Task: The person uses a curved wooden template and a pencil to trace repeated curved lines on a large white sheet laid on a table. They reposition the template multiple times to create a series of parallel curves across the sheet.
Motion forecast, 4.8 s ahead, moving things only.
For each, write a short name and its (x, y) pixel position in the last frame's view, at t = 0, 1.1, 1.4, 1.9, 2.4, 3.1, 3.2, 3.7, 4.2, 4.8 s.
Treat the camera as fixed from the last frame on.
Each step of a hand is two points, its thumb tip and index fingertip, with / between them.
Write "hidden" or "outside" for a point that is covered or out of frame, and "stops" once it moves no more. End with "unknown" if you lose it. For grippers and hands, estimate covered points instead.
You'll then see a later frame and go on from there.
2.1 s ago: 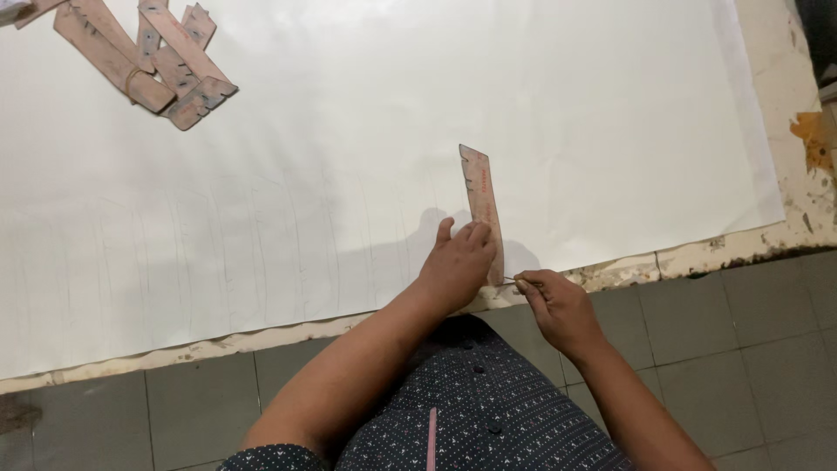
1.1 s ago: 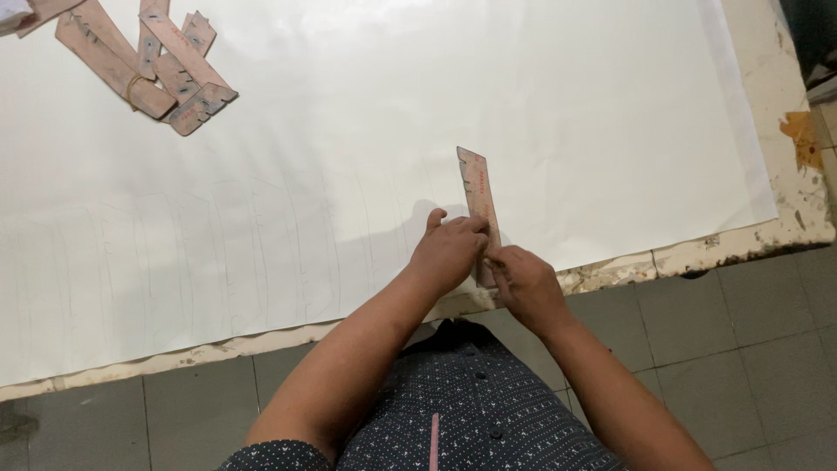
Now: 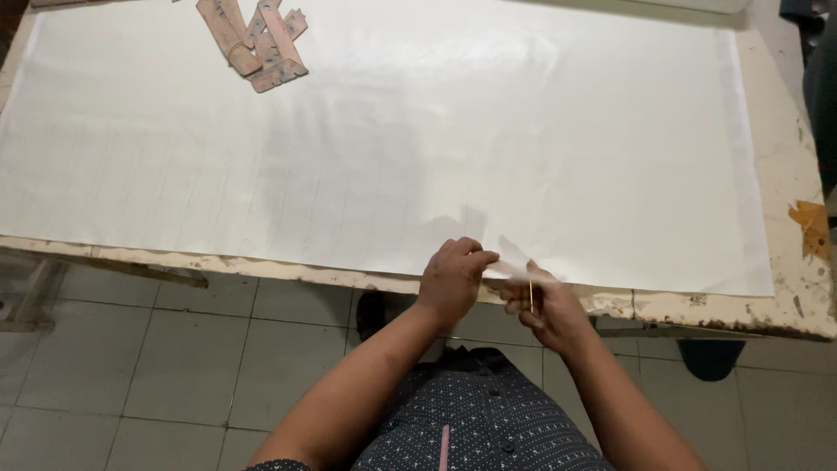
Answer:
curved pinkish-brown template: (513, 270) (513, 229) (513, 228) (518, 228) stops
left hand: (483, 263)/(492, 259) (494, 284)/(502, 232) (496, 284)/(502, 232) (498, 284)/(506, 233) (500, 285)/(506, 234) (501, 285)/(505, 235) (500, 285)/(505, 234) (501, 281)/(514, 258) (511, 298)/(511, 276) (521, 283)/(521, 267)
right hand: (527, 265)/(507, 284) (517, 282)/(525, 250) (516, 284)/(524, 252) (519, 285)/(528, 253) (519, 286)/(527, 254) (518, 285)/(526, 253) (518, 286)/(527, 255) (520, 283)/(527, 258) (506, 228)/(511, 233) (515, 189)/(516, 187)

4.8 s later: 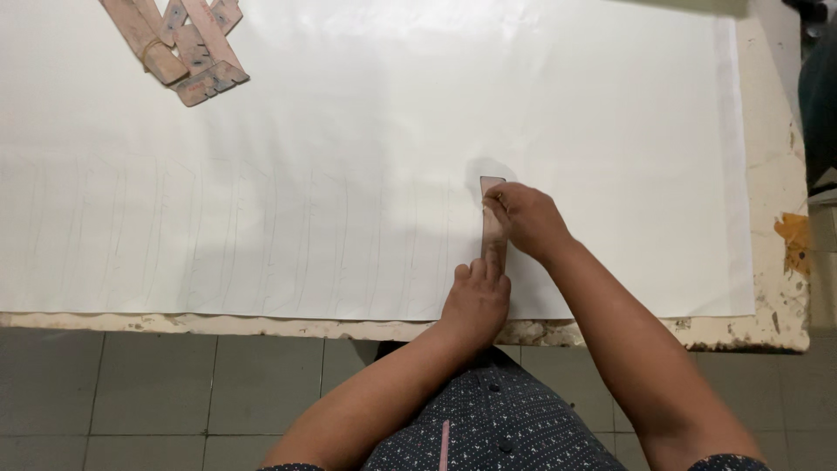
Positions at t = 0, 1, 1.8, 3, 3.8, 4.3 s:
thin pencil: hidden (518, 212) (491, 322) (500, 285) (496, 263) hidden
left hand: (494, 301)/(494, 282) (484, 289)/(492, 258) (483, 275)/(496, 255) (482, 258)/(490, 265) (487, 255)/(492, 265) (485, 258)/(497, 246)
right hand: (487, 203)/(488, 199) (515, 211)/(516, 211) (493, 328)/(489, 320) (499, 287)/(500, 281) (495, 269)/(496, 264) (528, 249)/(519, 247)

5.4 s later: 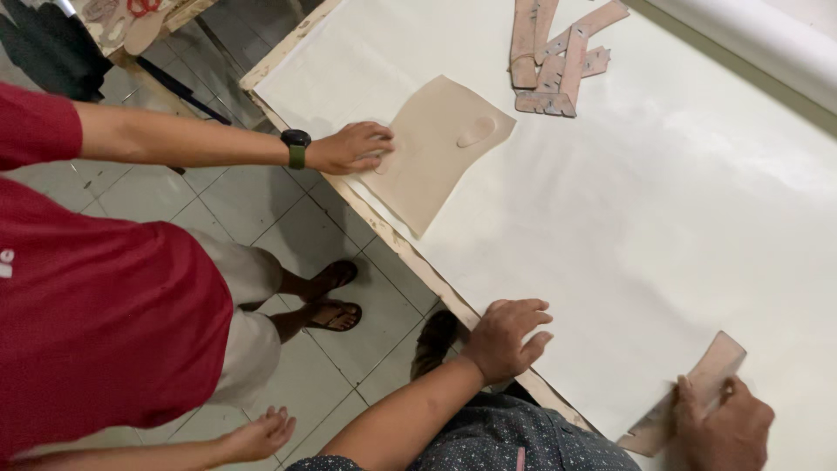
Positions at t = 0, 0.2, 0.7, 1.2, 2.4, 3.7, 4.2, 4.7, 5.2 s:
curved pinkish-brown template: (687, 395) (702, 393) (697, 356) stops
beige sheet with two oval pads: (434, 150) (434, 150) (440, 164) (434, 152) (657, 160) (665, 165) (662, 167) (662, 166) (650, 157)
left hand: (544, 335)/(544, 319) (450, 250)/(449, 237) (365, 181)/(360, 183) (385, 162)/(361, 148) (630, 88)/(630, 88) (629, 103)/(627, 107) (613, 100)/(620, 112) (616, 122)/(604, 121) (583, 124)/(574, 115)
right hand: (683, 386)/(735, 394) (697, 383)/(748, 394) (588, 294)/(610, 292) (501, 165)/(508, 164) (749, 172)/(747, 175) (752, 163)/(769, 163) (750, 166)/(768, 165) (751, 164)/(772, 164) (741, 167)/(769, 161)

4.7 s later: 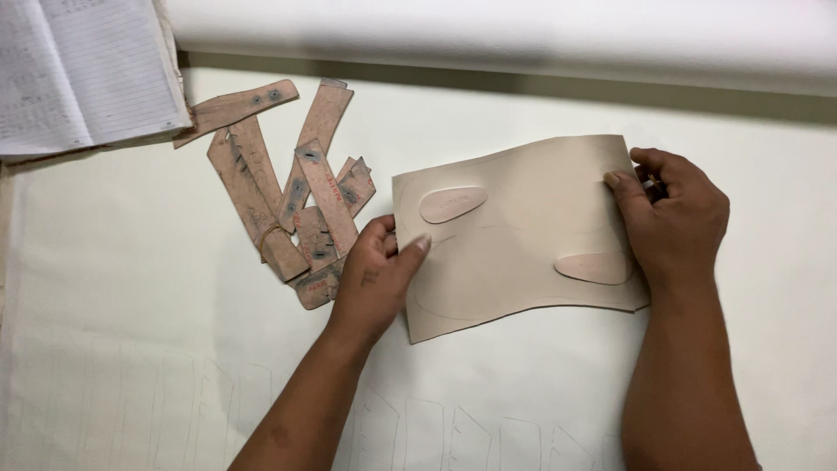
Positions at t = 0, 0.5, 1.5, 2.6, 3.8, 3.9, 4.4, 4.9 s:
beige sheet with two oval pads: (515, 235) (494, 231) (233, 399) (226, 399) (231, 397) (230, 398) (166, 463) outside
left hand: (422, 242)/(413, 225) (389, 256)/(376, 235) outside outside outside outside outside outside
right hand: (613, 174)/(636, 157) (605, 187)/(631, 158) (308, 438)/(323, 433) outside/(224, 448) outside/(510, 462) outside/(436, 470) outside/(238, 454) outside/(308, 419)

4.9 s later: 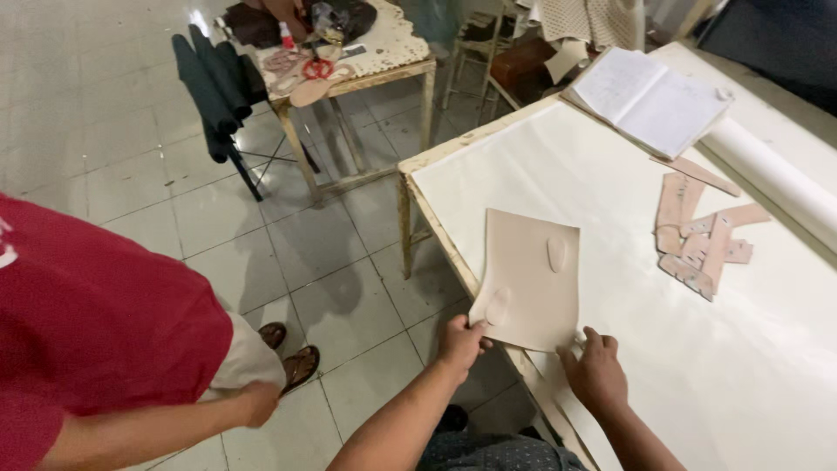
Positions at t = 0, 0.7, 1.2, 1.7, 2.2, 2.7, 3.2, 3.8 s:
curved pinkish-brown template: outside outside outside outside outside outside outside (764, 470)
beige sheet with two oval pads: (528, 280) (456, 299) (356, 280) (144, 172) hidden hidden hidden hidden
left hand: (487, 312)/(487, 319) (431, 341)/(438, 337) (327, 348)/(326, 331) (440, 375)/(425, 368) (555, 426)/(571, 396) (586, 465)/(586, 422) outside (536, 266)/(531, 245)
right hand: (558, 346)/(585, 327) (505, 310)/(508, 294) (404, 305)/(398, 282) (532, 335)/(527, 327) outside outside outside outside

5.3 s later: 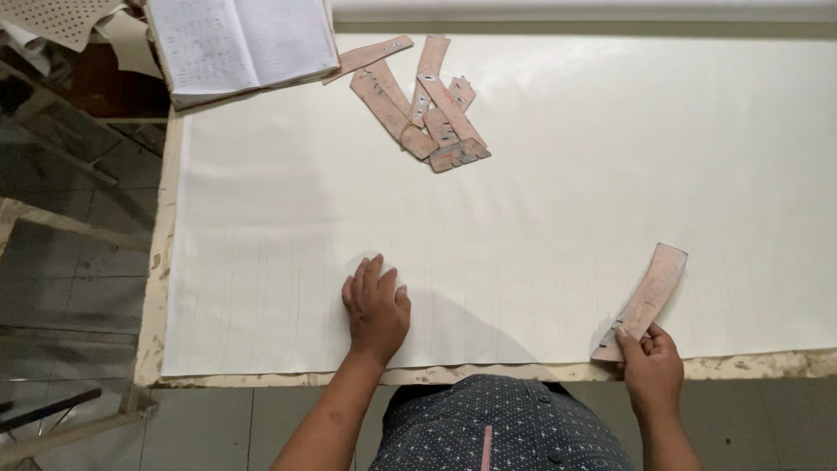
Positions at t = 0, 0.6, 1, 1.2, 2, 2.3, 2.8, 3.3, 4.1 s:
curved pinkish-brown template: (645, 304) (729, 316) (782, 320) (783, 327) (807, 317) (805, 318) (811, 267) (789, 282) (781, 287)
thin pencil: hidden hidden (746, 427) (758, 430) (797, 437) (812, 440) hidden hidden hidden
left hand: (404, 292)/(396, 272) (495, 312)/(489, 287) (534, 313)/(524, 293) (570, 321)/(561, 296) (661, 327)/(648, 302) (691, 341)/(691, 307) (694, 340)/(692, 307) (695, 322)/(681, 305) (731, 321)/(732, 292)
right hand: (623, 333)/(640, 330) (696, 344)/(712, 335) (742, 349)/(753, 340) (744, 354)/(757, 348) (771, 351)/(776, 341) (781, 349)/(773, 348) (836, 308)/(817, 297) (776, 260)/(772, 244) (770, 342)/(764, 301)

